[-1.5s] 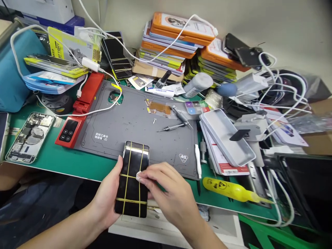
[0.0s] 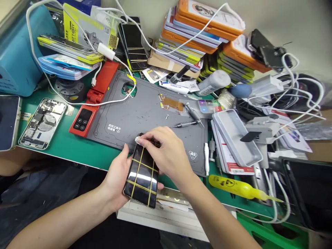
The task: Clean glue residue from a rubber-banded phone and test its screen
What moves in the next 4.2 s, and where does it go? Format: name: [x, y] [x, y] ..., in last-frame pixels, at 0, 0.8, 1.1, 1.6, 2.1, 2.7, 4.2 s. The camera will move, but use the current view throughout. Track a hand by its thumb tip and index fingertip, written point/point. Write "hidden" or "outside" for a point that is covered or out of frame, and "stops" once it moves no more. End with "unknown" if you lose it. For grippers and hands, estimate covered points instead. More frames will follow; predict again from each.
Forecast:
black phone with yellow rubber bands: [144, 168] [144, 165] [143, 166] [140, 162] [137, 162] [135, 162] [132, 162]
small white cleaning wipe: [139, 140] [128, 183] [133, 185] [136, 182] [180, 145] [173, 149] [167, 146]
right hand: [138, 146]/[139, 150] [130, 181]/[132, 185] [135, 185]/[136, 191] [144, 181]/[144, 185] [200, 154]/[195, 143] [196, 147]/[188, 141] [180, 153]/[170, 147]

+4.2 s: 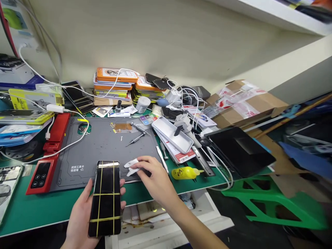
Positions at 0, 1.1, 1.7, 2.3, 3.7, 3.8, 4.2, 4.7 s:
black phone with yellow rubber bands: [106, 198] [108, 194] [108, 197] [108, 199] [105, 199] [106, 198] [106, 191] [104, 189]
small white cleaning wipe: [132, 167] [137, 161] stops
yellow squeeze bottle: [185, 173] [185, 173] [168, 177] [166, 172] [197, 173] [203, 177] [199, 174] [200, 179]
left hand: [95, 180]/[112, 176] [96, 178]/[115, 174] [99, 180]/[118, 176] [99, 181]/[118, 177] [90, 185]/[118, 186] [91, 183]/[120, 186] [92, 177]/[116, 175] [92, 175]/[115, 176]
right hand: [140, 170]/[131, 168] [189, 177]/[204, 172] [160, 177]/[166, 181] [160, 171]/[171, 176] [186, 171]/[189, 167] [192, 173]/[197, 171] [192, 171]/[196, 165] [193, 185]/[202, 181]

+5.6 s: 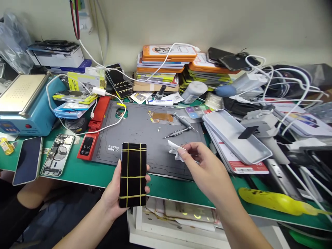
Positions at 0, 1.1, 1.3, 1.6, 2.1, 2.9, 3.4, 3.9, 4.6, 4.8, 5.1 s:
black phone with yellow rubber bands: [133, 174] [136, 143] [137, 144] [137, 143] [138, 144] [146, 157] [145, 175] [142, 176] stops
small white cleaning wipe: [176, 150] [184, 158] [181, 158] [180, 158] [179, 159] [178, 165] [180, 166] [183, 166] [157, 166] [140, 174] [141, 167]
left hand: [122, 158]/[146, 165] [125, 135]/[138, 127] [127, 138]/[137, 129] [127, 139]/[137, 130] [128, 138]/[137, 130] [126, 140]/[158, 141] [128, 151]/[165, 161] [131, 157]/[159, 169] [133, 158]/[155, 165] stops
right hand: [179, 148]/[181, 152] [188, 155]/[188, 159] [186, 154]/[185, 159] [184, 154]/[183, 158] [182, 154]/[182, 159] [183, 160]/[182, 165] [186, 163]/[184, 167] [188, 163]/[186, 165] [161, 160]/[161, 159] [157, 160]/[155, 152] [146, 192]/[137, 170]

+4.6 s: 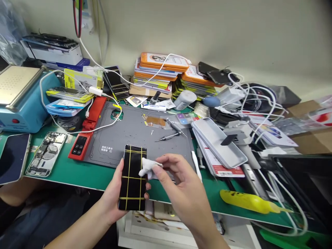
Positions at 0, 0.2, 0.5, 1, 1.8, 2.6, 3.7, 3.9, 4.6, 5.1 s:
small white cleaning wipe: [149, 167] [132, 175] [133, 169] [133, 164] [128, 164] [128, 150] [129, 155] [131, 151] [125, 167] [120, 187]
left hand: [126, 159]/[147, 166] [126, 160]/[146, 166] [125, 160]/[145, 167] [125, 161]/[143, 166] [124, 161]/[139, 163] [124, 162]/[134, 160] [121, 161]/[136, 162] [122, 161]/[138, 162] [123, 160]/[144, 165] [123, 160]/[148, 168]
right hand: [153, 162]/[153, 161] [150, 161]/[148, 154] [137, 193]/[129, 172] [136, 192]/[128, 167] [128, 195]/[121, 166] [123, 181]/[121, 153] [129, 186]/[123, 160] [128, 187]/[125, 159] [131, 207]/[122, 175] outside/[112, 198]

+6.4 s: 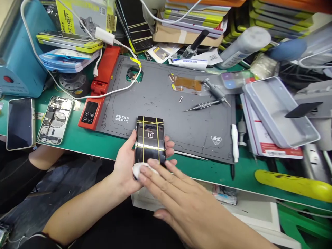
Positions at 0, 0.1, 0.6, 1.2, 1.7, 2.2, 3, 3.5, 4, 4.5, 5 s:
black phone with yellow rubber bands: [150, 148] [150, 150] [150, 150] [148, 150] [146, 153] [145, 153] [144, 152] [144, 151] [144, 151] [147, 151] [148, 150]
small white cleaning wipe: [141, 170] [156, 166] [152, 167] [141, 136] [142, 130] [134, 151] [132, 144] [138, 139] [140, 133] [149, 119] [159, 127]
left hand: [137, 131]/[167, 137] [137, 131]/[168, 137] [139, 132]/[170, 139] [137, 132]/[161, 136] [138, 131]/[160, 135] [137, 133]/[149, 138] [137, 134]/[152, 137] [139, 133]/[154, 135] [140, 135]/[161, 136] [138, 131]/[161, 134] [139, 132]/[165, 131]
right hand: [156, 205]/[138, 177] [167, 200]/[151, 173] [162, 203]/[147, 173] [143, 171]/[132, 144] [160, 138]/[142, 127] [139, 148]/[129, 150] [140, 171]/[127, 151] [141, 171]/[131, 141] [142, 182]/[133, 149] [159, 151]/[150, 128] [171, 156]/[156, 135]

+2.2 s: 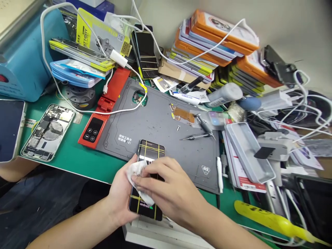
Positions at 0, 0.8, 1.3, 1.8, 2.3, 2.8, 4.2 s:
black phone with yellow rubber bands: [147, 180] [147, 178] [147, 177] [146, 177] [149, 177] [151, 177] [151, 173]
small white cleaning wipe: [139, 178] [136, 169] [142, 164] [144, 157] [153, 144] [164, 154] [146, 193]
left hand: [140, 156]/[153, 164] [140, 157]/[156, 163] [142, 157]/[158, 161] [142, 158]/[163, 162] [141, 155]/[164, 160] [142, 155]/[167, 158] [141, 152]/[169, 162]
right hand: [144, 175]/[132, 175] [144, 202]/[130, 176] [144, 201]/[135, 166] [145, 215]/[137, 175] [163, 179]/[154, 153] [176, 188]/[161, 162] [145, 241]/[141, 197]

